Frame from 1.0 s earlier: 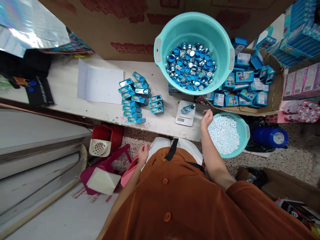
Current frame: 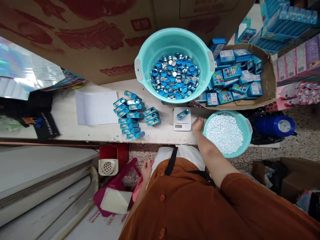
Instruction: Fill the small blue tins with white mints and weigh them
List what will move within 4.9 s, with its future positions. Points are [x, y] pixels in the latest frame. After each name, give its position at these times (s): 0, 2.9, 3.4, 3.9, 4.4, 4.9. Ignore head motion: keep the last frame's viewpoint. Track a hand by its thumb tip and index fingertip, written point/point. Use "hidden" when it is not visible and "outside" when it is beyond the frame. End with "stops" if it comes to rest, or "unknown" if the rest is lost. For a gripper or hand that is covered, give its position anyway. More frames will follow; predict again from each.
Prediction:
right hand: [197, 120]/[196, 118] [217, 130]/[216, 129] [197, 116]/[196, 114] [185, 111]/[184, 109] stops

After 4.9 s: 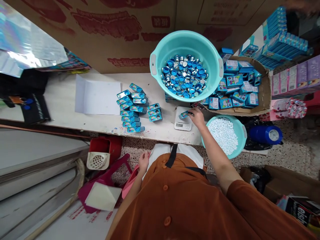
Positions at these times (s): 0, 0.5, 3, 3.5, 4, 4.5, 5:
right hand: [189, 113]/[187, 111] [194, 114]/[193, 112] [216, 131]/[217, 130] [196, 115]/[196, 112] [190, 114]/[188, 111] stops

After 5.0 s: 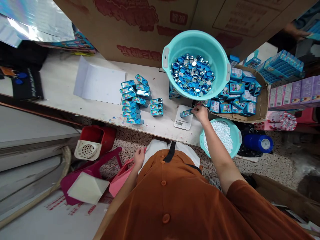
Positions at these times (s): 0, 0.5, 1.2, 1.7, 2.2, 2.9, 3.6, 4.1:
left hand: [143, 148]/[145, 149] [142, 148]/[144, 149] [144, 146]/[145, 148] [144, 148]/[145, 149] [145, 147]/[146, 148] [146, 141]/[147, 144] [145, 145]/[146, 148] [144, 146]/[145, 148]
right hand: [194, 111]/[192, 111] [194, 110]/[194, 111] [200, 113]/[200, 113] [195, 108]/[194, 109] [210, 117]/[206, 118] [210, 135]/[209, 133] [215, 134]/[214, 133] [198, 116]/[196, 114]

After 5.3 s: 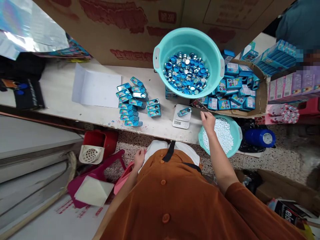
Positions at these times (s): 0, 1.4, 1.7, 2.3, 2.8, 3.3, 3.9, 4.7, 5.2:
small blue tin: [184, 112] [173, 122] [156, 121] [155, 117] stops
small blue tin: hidden hidden hidden hidden hidden hidden [225, 90] [225, 134] [226, 139]
handful of white mints: hidden hidden hidden hidden hidden hidden hidden [237, 140] [244, 140]
left hand: [143, 149]/[145, 151] [169, 125]/[172, 121] [154, 124]/[157, 120] [168, 128]/[170, 122] [222, 101]/[222, 94] [219, 95]/[225, 86] [224, 95]/[227, 88] [223, 137]/[225, 132] [225, 142]/[231, 138]
right hand: [202, 112]/[200, 114] [204, 150]/[202, 149] [201, 148]/[200, 148] [209, 153]/[207, 151] [224, 138]/[226, 135] [222, 127]/[224, 123] [213, 132]/[212, 133] [244, 135]/[240, 137] [254, 135]/[248, 138]

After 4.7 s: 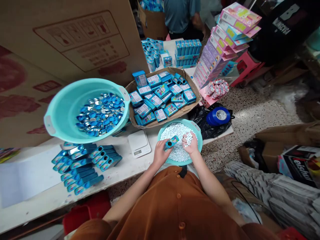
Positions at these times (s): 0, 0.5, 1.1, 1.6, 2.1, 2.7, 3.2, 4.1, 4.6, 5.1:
small blue tin: [171, 143] [177, 145] [177, 144] [178, 144] [180, 143] [182, 141] [182, 141] [168, 143] [172, 141] [177, 149]
left hand: [172, 146]/[170, 140] [177, 148]/[181, 141] [179, 148]/[181, 140] [180, 147]/[181, 139] [181, 146]/[183, 138] [184, 144]/[185, 137] [184, 144]/[185, 136] [168, 141]/[165, 139] [176, 145]/[168, 141] [176, 151]/[173, 145]
right hand: [190, 131]/[188, 135] [191, 129]/[188, 135] [191, 130]/[187, 135] [192, 129]/[188, 135] [192, 131]/[186, 135] [196, 130]/[187, 133] [195, 130]/[187, 133] [186, 137]/[185, 136] [179, 140]/[174, 140] unknown

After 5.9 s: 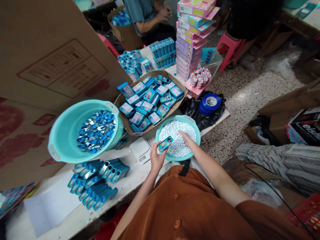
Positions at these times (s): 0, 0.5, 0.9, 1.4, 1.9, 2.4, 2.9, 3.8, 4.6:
small blue tin: [166, 144] [169, 145] [171, 144] [171, 143] [172, 140] [172, 140] [174, 138] [176, 141] [137, 155]
left hand: [167, 148]/[162, 142] [170, 148]/[167, 142] [171, 148]/[169, 141] [172, 147]/[170, 140] [174, 144]/[170, 137] [174, 143]/[171, 136] [175, 142]/[173, 135] [177, 143]/[173, 137] [140, 156]/[133, 155]
right hand: [179, 131]/[178, 135] [182, 126]/[182, 129] [184, 123]/[182, 131] [180, 125]/[178, 129] [180, 123]/[177, 130] [183, 122]/[179, 131] [185, 118]/[181, 127] [183, 120]/[179, 127] [197, 127]/[192, 132]

